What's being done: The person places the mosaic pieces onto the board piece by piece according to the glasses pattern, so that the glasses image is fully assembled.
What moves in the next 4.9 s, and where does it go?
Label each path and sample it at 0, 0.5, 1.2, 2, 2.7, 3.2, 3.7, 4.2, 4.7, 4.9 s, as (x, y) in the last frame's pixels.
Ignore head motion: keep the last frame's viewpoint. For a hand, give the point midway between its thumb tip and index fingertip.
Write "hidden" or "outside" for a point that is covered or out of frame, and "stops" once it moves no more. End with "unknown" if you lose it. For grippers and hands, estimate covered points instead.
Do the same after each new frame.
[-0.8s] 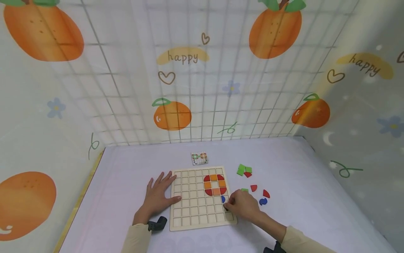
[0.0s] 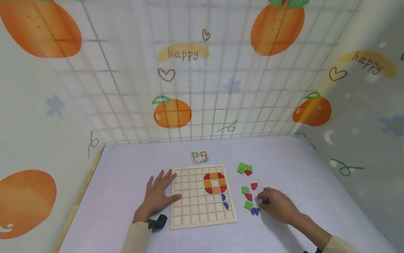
blue semicircle piece: (264, 201) (264, 204) (264, 204) (265, 201) (264, 201) (282, 226) stops
right hand: (255, 203) (225, 204) (224, 207) (260, 202) (257, 201) (260, 207) (253, 214) (255, 217) stops

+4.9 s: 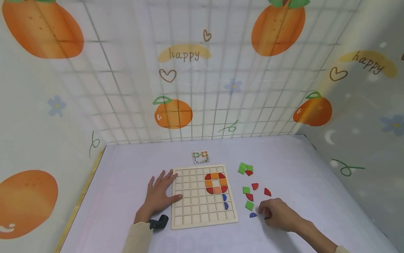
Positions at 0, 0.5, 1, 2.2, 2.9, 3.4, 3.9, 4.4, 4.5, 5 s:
blue semicircle piece: hidden (240, 211) (220, 215) stops
green square tile: (241, 171) (241, 171) (241, 171) (241, 171) (241, 171) (241, 171) (241, 170) (239, 177) (238, 177) (210, 176)
right hand: (259, 217) (236, 210) (216, 213) (218, 216) (218, 217) (219, 217) (240, 178) (236, 179) (236, 179) (209, 178)

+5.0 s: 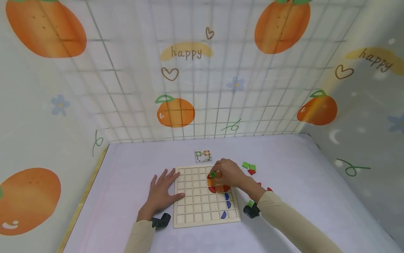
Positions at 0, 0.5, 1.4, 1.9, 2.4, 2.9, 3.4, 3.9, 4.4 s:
green square tile: (212, 175) (203, 183) stops
green square tile: (246, 164) (246, 164) (246, 164) (246, 164) (246, 164) (245, 165) (208, 170) (196, 184) (196, 184)
right hand: (211, 177) (203, 184) (233, 204) (228, 209) (237, 188) (243, 166) (206, 172) (197, 186) (225, 180)

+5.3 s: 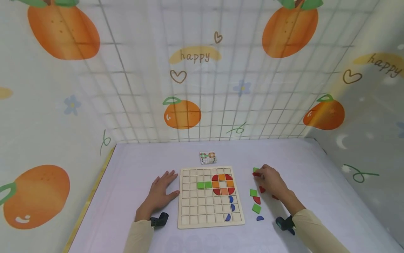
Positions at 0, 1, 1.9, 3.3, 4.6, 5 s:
red quarter-circle piece: (256, 174) (248, 182) (221, 169) (200, 178) stops
green square tile: (256, 170) (256, 170) (256, 170) (256, 170) (221, 168) (193, 177)
right hand: (253, 177) (252, 182) (220, 170) (202, 174) (218, 170) (190, 179)

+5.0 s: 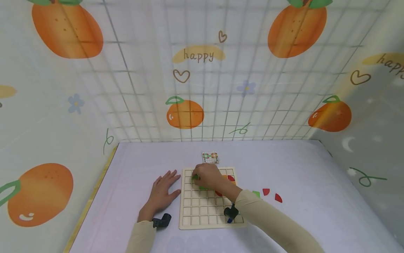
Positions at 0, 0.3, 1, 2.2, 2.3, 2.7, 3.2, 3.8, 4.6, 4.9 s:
red quarter-circle piece: hidden hidden hidden (258, 199) (257, 200) (253, 198) (252, 198) (249, 191) (190, 178) (188, 179)
right hand: (192, 179) (193, 181) (200, 180) (255, 202) (255, 201) (250, 200) (249, 200) (244, 193) (188, 176) (186, 177)

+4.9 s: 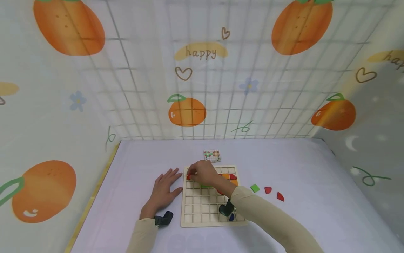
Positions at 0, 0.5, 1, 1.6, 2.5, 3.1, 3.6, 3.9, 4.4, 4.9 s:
green square tile: (255, 188) (255, 188) (255, 188) (252, 185) (249, 181) (201, 184) (190, 186) stops
right hand: (188, 175) (188, 177) (192, 175) (228, 179) (243, 183) (197, 187) (186, 188) (186, 187) (208, 186) (254, 186)

